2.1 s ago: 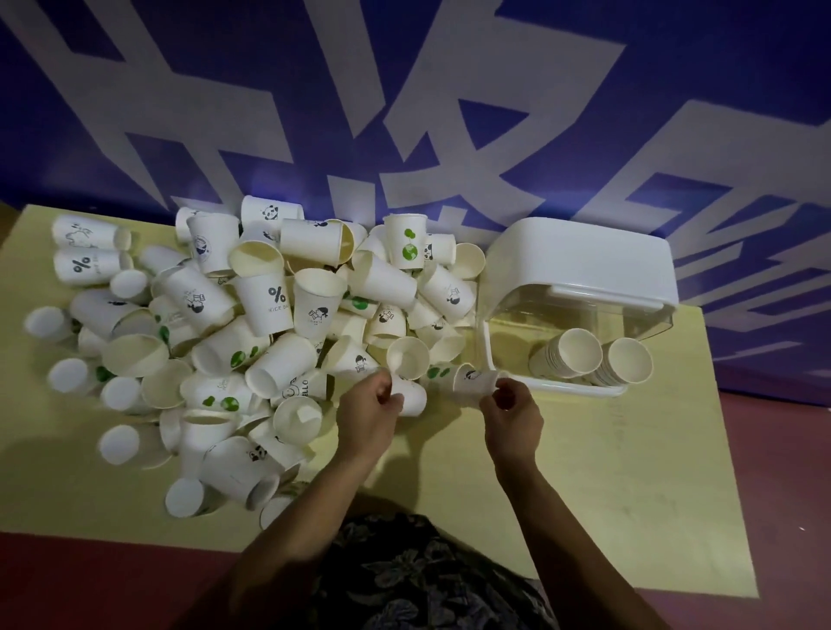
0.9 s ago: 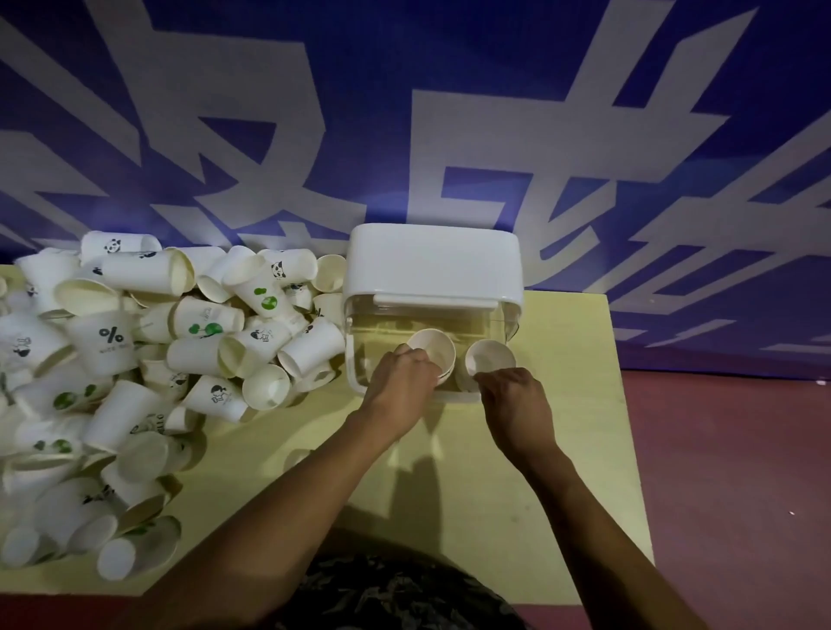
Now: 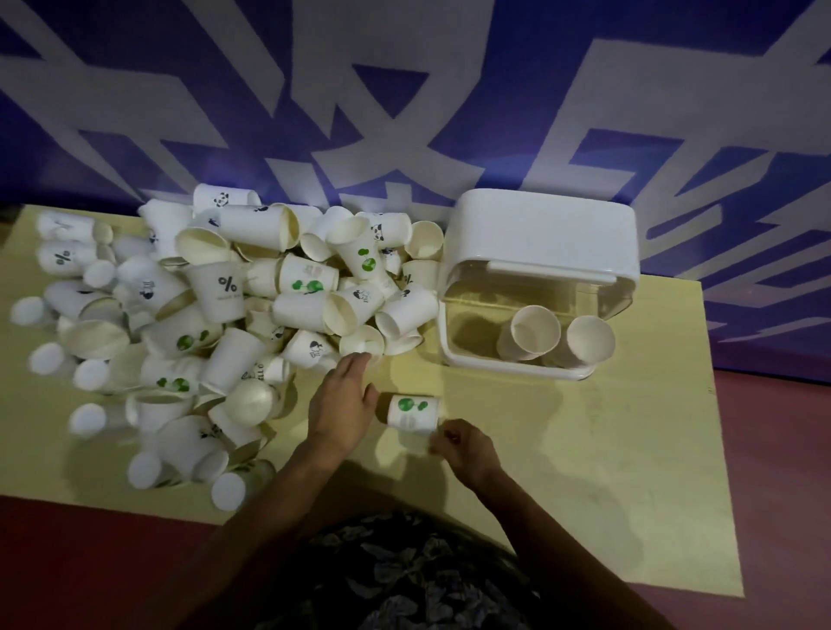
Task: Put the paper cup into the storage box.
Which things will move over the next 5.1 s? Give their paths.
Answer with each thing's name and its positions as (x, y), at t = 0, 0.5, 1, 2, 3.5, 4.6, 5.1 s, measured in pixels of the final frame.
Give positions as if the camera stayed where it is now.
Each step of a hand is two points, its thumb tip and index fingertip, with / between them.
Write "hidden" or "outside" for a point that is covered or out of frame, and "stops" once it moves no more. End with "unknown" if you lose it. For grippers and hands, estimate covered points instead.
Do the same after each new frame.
white paper cup: (362, 346) (357, 367) (434, 332) (545, 328) (527, 324) hidden hidden
paper cup with green print: (413, 413) (408, 392) (532, 360) (607, 335) (574, 332) hidden hidden
white paper cup: (353, 307) (353, 307) (353, 307) (353, 307) (338, 318) (528, 315) (541, 330)
white paper cup: (406, 313) (406, 313) (406, 313) (406, 313) (448, 341) (600, 336) (596, 332)
left hand: (370, 385)/(366, 354) (347, 389)/(360, 382) (422, 360)/(433, 350) (541, 344)/(539, 339) (354, 336)/(352, 346) (538, 350)/(544, 337) (533, 343)/(534, 337)
right hand: (429, 439)/(435, 445) (426, 415)/(430, 421) (537, 400)/(538, 376) (590, 366)/(578, 358) (455, 348)/(468, 307) (591, 351)/(568, 338) (585, 334)/(577, 323)

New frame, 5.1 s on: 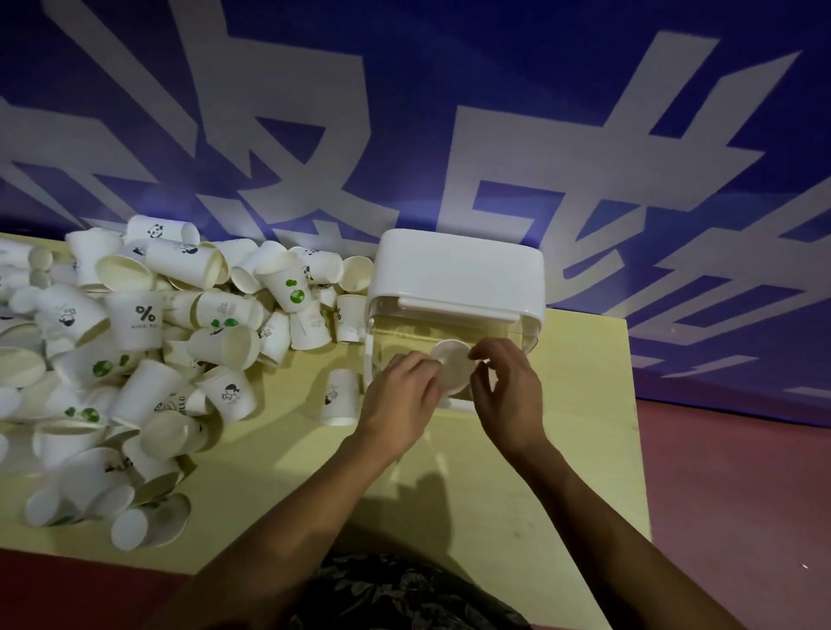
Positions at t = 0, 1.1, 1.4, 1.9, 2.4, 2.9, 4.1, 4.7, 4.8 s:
paper cup with cartoon print: (229, 392) (234, 393) (260, 390) (400, 342) (449, 356) (453, 363) (425, 365) stops
paper cup with cartoon print: (341, 396) (352, 391) (356, 407) (505, 366) (528, 368) (506, 370) (460, 375) stops
white paper cup: hidden hidden hidden (196, 403) (196, 403) (196, 403) (161, 421) (182, 401) (195, 386)
paper cup with cartoon print: (223, 346) (223, 346) (223, 346) (223, 346) (223, 346) (223, 346) (223, 346) (247, 398) (271, 405)
left hand: (435, 377)/(440, 371) (221, 398)/(225, 393) (248, 400)/(252, 388) (396, 367)/(403, 367) (452, 377)/(456, 381) (449, 386)/(456, 373) (169, 449)/(179, 442) (182, 414)/(195, 409) (196, 404)/(187, 421)
right hand: (483, 369)/(473, 359) (324, 413)/(332, 415) (352, 420)/(348, 423) (495, 399)/(493, 384) (524, 400)/(515, 397) (500, 403)/(495, 385) (227, 407)/(241, 397) (246, 407)/(245, 409) (269, 414)/(272, 411)

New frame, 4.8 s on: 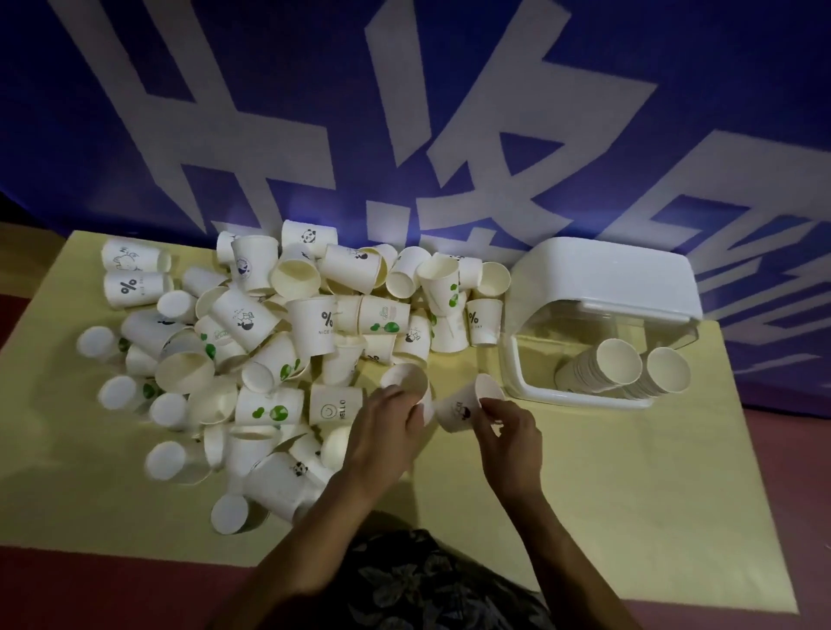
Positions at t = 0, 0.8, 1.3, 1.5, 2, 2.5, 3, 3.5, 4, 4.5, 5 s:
white paper cup: (406, 387) (639, 341) (635, 346) (612, 363) (602, 361) hidden hidden hidden hidden hidden hidden
paper cup with cartoon print: (469, 404) (701, 357) (657, 366) (648, 368) (636, 369) hidden hidden hidden hidden hidden hidden
stack of paper cups: (599, 368) (599, 368) (599, 368) (599, 368) (593, 363) (593, 328) (584, 321) stops
stack of paper cups: (654, 373) (654, 373) (654, 373) (654, 373) (647, 370) (637, 335) (621, 331) stops
paper cup with bear lettering: hidden (385, 489) (385, 489) (385, 489) (385, 489) (385, 489) (385, 489) (385, 489) (375, 491) (385, 474) (451, 435)
paper cup with panda print: (282, 486) (282, 486) (282, 486) (282, 486) (282, 486) (282, 486) (282, 486) (282, 486) (269, 474) (301, 455) (394, 417)
left hand: (417, 404)/(414, 420) (654, 364)/(648, 373) (640, 373)/(649, 376) (621, 382)/(624, 388) (629, 378)/(587, 367) (616, 337)/(602, 331) (610, 339)/(599, 333) (492, 415)/(485, 396) (320, 492)/(310, 478) (323, 473)/(272, 442) (389, 422)/(390, 418)
right hand: (476, 412)/(475, 410) (710, 391)/(703, 383) (678, 400)/(664, 387) (668, 402)/(655, 387) (675, 383)/(657, 380) (656, 336)/(645, 330) (643, 339)/(638, 329) (531, 431)/(524, 423) (391, 500)/(392, 510) (392, 483)/(391, 479) (464, 443)/(458, 449)

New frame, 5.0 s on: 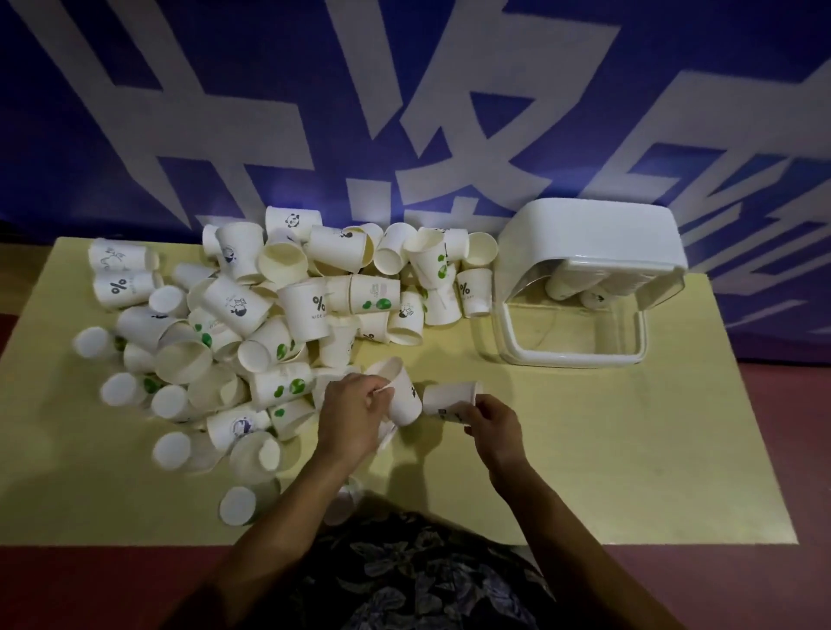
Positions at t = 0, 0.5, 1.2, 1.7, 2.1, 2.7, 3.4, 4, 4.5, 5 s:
paper cup with bear lettering: (451, 401) (580, 349) (566, 310) (534, 325) (535, 328) (535, 328) (535, 328) (535, 328) hidden hidden
paper cup with panda print: (393, 390) (523, 308) (518, 328) hidden hidden hidden hidden hidden hidden hidden
paper cup with panda print: (345, 433) (345, 433) (345, 433) (345, 433) (345, 433) (345, 433) (374, 420) (403, 452) (474, 362) (520, 312)
paper cup with green print: (341, 503) (341, 503) (341, 503) (341, 503) (341, 503) (336, 506) (460, 447) (458, 439) (548, 336) (541, 325)
left hand: (388, 392)/(389, 389) (530, 325)/(534, 325) (536, 333)/(535, 331) (490, 352)/(490, 348) (418, 399)/(420, 388) (303, 478)/(300, 453) (375, 451)/(370, 395) (404, 432)/(406, 421) (475, 368)/(472, 374) (529, 327)/(526, 329)
right hand: (463, 407)/(458, 413) (598, 362)/(587, 368) (580, 331)/(573, 329) (540, 356)/(531, 344) (462, 425)/(447, 415) (343, 526)/(323, 489) (451, 475)/(479, 426) (462, 441)/(460, 424) (556, 357)/(554, 357) (555, 354)/(547, 354)

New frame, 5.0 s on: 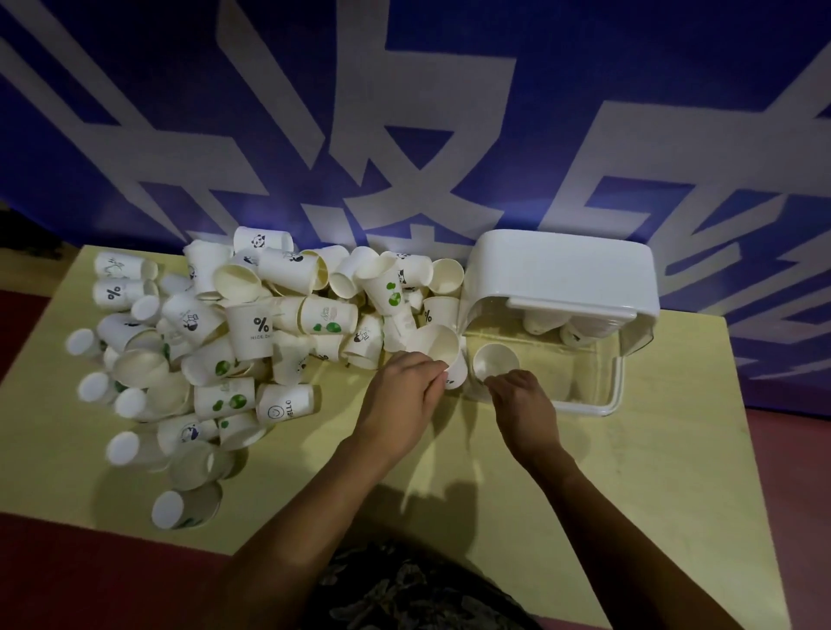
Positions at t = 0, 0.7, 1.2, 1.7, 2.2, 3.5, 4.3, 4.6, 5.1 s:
paper cup with panda print: (438, 353) (490, 362) (487, 362) (487, 362) (487, 362) hidden hidden hidden hidden
paper cup with percent sign: (252, 329) (252, 329) (252, 329) (254, 323) (267, 350) (450, 336) (490, 360) stops
paper cup with cartoon print: (364, 340) (364, 340) (364, 340) (364, 340) (366, 349) (490, 364) hidden hidden hidden
paper cup with green print: (328, 317) (328, 317) (328, 317) (328, 317) (328, 317) (328, 317) (328, 317) (335, 317) (334, 355)
paper cup with green print: (400, 330) (400, 330) (400, 330) (400, 330) (400, 330) (400, 330) (400, 330) (400, 330) (395, 346)
left hand: (441, 372)/(444, 372) (486, 386)/(498, 382) (376, 365)/(375, 350) (252, 341)/(241, 302) (245, 356)/(257, 352) (450, 362)/(456, 355) (423, 343)/(427, 342) (336, 327)/(325, 296) (324, 341)/(323, 320)
right hand: (501, 397)/(492, 397) (542, 410)/(532, 403) (440, 406)/(437, 407) (352, 368)/(348, 371) (351, 366)/(351, 367) (498, 388)/(486, 375) (467, 396)/(459, 397) (411, 363)/(409, 361) (398, 346)/(401, 342)

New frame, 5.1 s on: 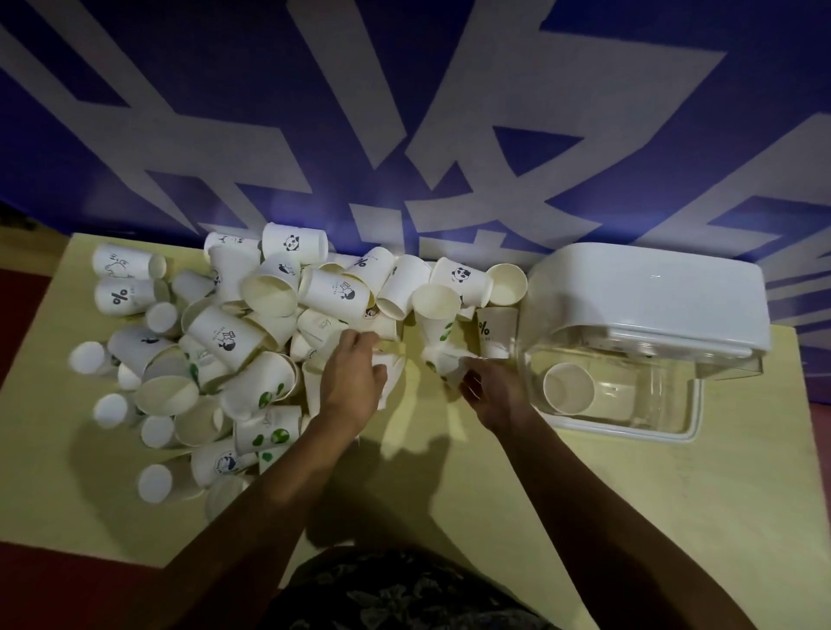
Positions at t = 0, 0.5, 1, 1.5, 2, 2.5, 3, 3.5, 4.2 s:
paper cup with green print: (383, 374) (399, 373) (502, 392) (542, 386) (570, 381) (568, 382) (568, 382) (568, 382) hidden
paper cup with green print: (451, 364) (485, 391) (603, 373) (565, 386) hidden hidden hidden hidden hidden
paper cup with green leaves: (436, 312) (436, 312) (436, 312) (436, 312) (436, 312) (436, 312) (407, 382) (404, 401) (511, 387)
paper cup with panda print: (461, 282) (461, 282) (461, 282) (461, 282) (461, 282) (461, 282) (444, 356) (476, 386) (617, 376)
left hand: (379, 366)/(376, 339) (407, 406)/(410, 399) (508, 419)/(512, 416) (554, 423)/(558, 411) (578, 410)/(583, 403) (488, 403)/(487, 385) (415, 403)/(418, 394) (411, 421)/(414, 419) (521, 420)/(522, 411)
right hand: (459, 368)/(461, 362) (504, 412)/(497, 406) (609, 411)/(603, 396) (565, 419)/(562, 424) (613, 436)/(603, 425) (547, 442)/(536, 426) (458, 385)/(441, 341) (461, 404)/(465, 408) (617, 421)/(612, 409)

